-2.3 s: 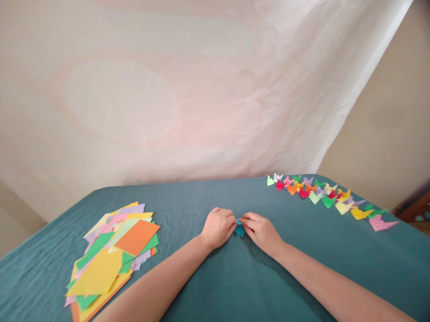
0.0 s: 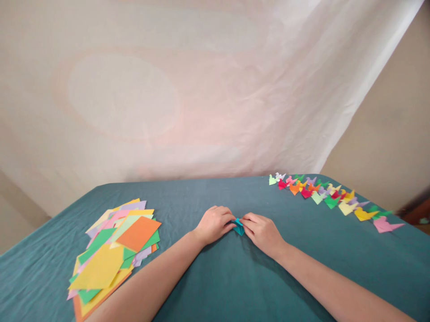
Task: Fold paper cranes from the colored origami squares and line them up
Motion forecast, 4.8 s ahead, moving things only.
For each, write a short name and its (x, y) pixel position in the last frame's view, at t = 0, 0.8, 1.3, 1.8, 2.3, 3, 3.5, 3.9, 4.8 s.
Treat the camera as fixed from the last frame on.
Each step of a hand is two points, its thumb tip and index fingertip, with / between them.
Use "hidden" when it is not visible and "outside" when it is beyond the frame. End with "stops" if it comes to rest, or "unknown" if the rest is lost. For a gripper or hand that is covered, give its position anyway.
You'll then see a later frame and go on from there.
left hand: (237, 226)/(236, 222) (236, 224)/(231, 226) (236, 226)/(235, 226) (226, 225)/(239, 223) (230, 225)/(236, 226) stops
right hand: (245, 225)/(239, 224) (244, 226)/(239, 226) (246, 227)/(238, 226) (247, 227)/(238, 228) (244, 227)/(235, 227) (242, 229)/(233, 226) (242, 230)/(233, 229) (243, 230)/(233, 228) (260, 239)/(240, 241)

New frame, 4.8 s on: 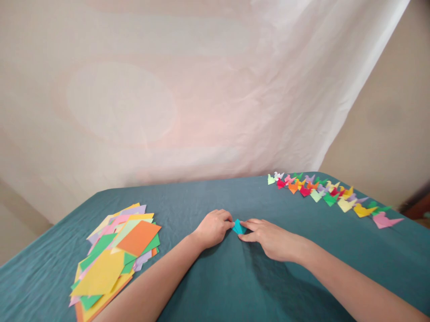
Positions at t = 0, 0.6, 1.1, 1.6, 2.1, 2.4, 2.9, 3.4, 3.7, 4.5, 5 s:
teal folded origami paper: (239, 228) (240, 229) (239, 227) (240, 229) (238, 226) (237, 227) (239, 223) (246, 227) (243, 223) (244, 221) (240, 225)
left hand: (232, 227)/(235, 228) (237, 234)/(240, 231) (235, 241)/(240, 239) (234, 231)/(242, 228) (242, 235)/(240, 220) (242, 238)/(239, 220) (239, 229)/(240, 227) (244, 232)/(245, 223) (239, 226)/(242, 225) (244, 233)/(246, 220) (237, 230)/(241, 230)
right hand: (259, 239)/(239, 242) (263, 242)/(240, 246) (267, 236)/(241, 242) (248, 225)/(245, 224) (245, 229)/(246, 225) (245, 229)/(247, 226) (245, 227)/(245, 223) (250, 227)/(248, 229) (249, 226)/(248, 227) (252, 224)/(247, 225) (245, 228)/(245, 230)

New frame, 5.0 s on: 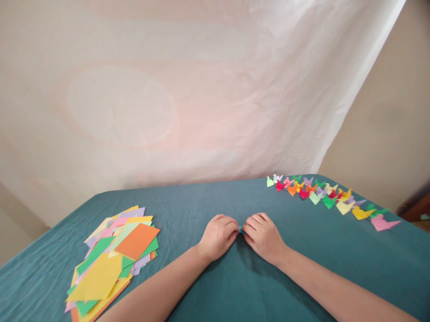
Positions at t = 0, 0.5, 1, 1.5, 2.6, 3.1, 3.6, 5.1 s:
left hand: (237, 232)/(240, 233) (232, 234)/(242, 233) (238, 240)/(244, 230) (240, 241)/(245, 229) (240, 239)/(244, 223) (239, 235)/(243, 221) (237, 235)/(241, 220) (235, 231)/(239, 223)
right hand: (244, 231)/(244, 232) (243, 238)/(241, 238) (255, 232)/(247, 235) (255, 237)/(247, 237) (250, 235)/(245, 237) (251, 235)/(242, 234) (251, 235)/(240, 232) (253, 224)/(246, 223)

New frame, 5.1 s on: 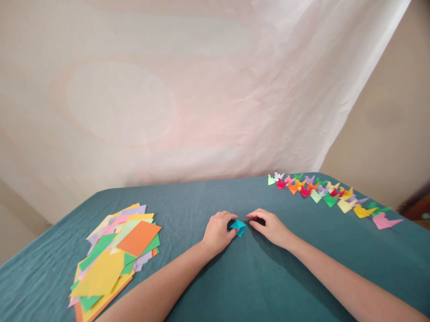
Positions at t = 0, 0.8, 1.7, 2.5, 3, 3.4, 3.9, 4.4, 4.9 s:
right hand: (254, 221)/(247, 220) (245, 222)/(240, 223) (240, 225)/(239, 223) (241, 226)/(241, 222) (240, 225)/(242, 222) (240, 225)/(242, 222) (244, 226)/(241, 224) stops

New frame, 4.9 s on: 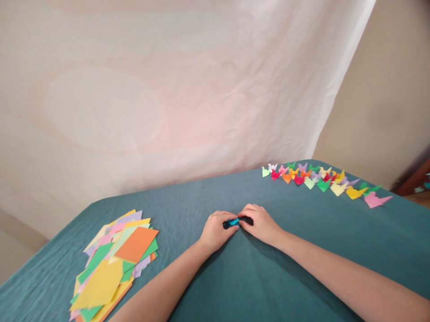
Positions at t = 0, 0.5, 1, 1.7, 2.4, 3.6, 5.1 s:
left hand: (237, 227)/(241, 220) (236, 227)/(241, 220) (236, 227)/(241, 221) (236, 227)/(240, 221) (237, 230)/(242, 222) (241, 234)/(243, 223) (240, 241)/(244, 225)
right hand: (242, 222)/(238, 219) (247, 219)/(240, 220) (243, 221)/(239, 222) (240, 222)/(239, 224) (241, 220)/(244, 223) (244, 221)/(244, 224) (244, 234)/(244, 239)

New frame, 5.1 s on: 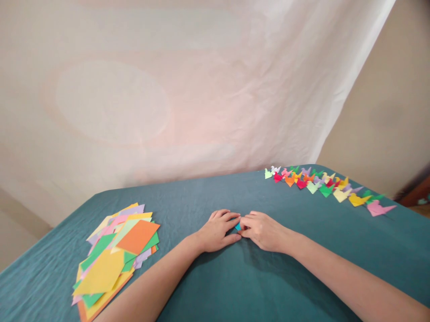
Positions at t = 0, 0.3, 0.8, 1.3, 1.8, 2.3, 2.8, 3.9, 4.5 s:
left hand: (241, 239)/(245, 224) (241, 239)/(246, 221) (241, 240)/(244, 219) (240, 240)/(243, 216) (228, 234)/(241, 212) (232, 222)/(240, 219) (232, 218)/(238, 218) (234, 226)/(243, 222) (239, 228)/(242, 222)
right hand: (245, 233)/(244, 239) (250, 222)/(243, 226) (248, 222)/(241, 223) (244, 225)/(239, 225) (244, 221)/(240, 223) (244, 220)/(239, 221) (245, 220)/(239, 221) (241, 225)/(237, 224) (243, 226)/(238, 223)

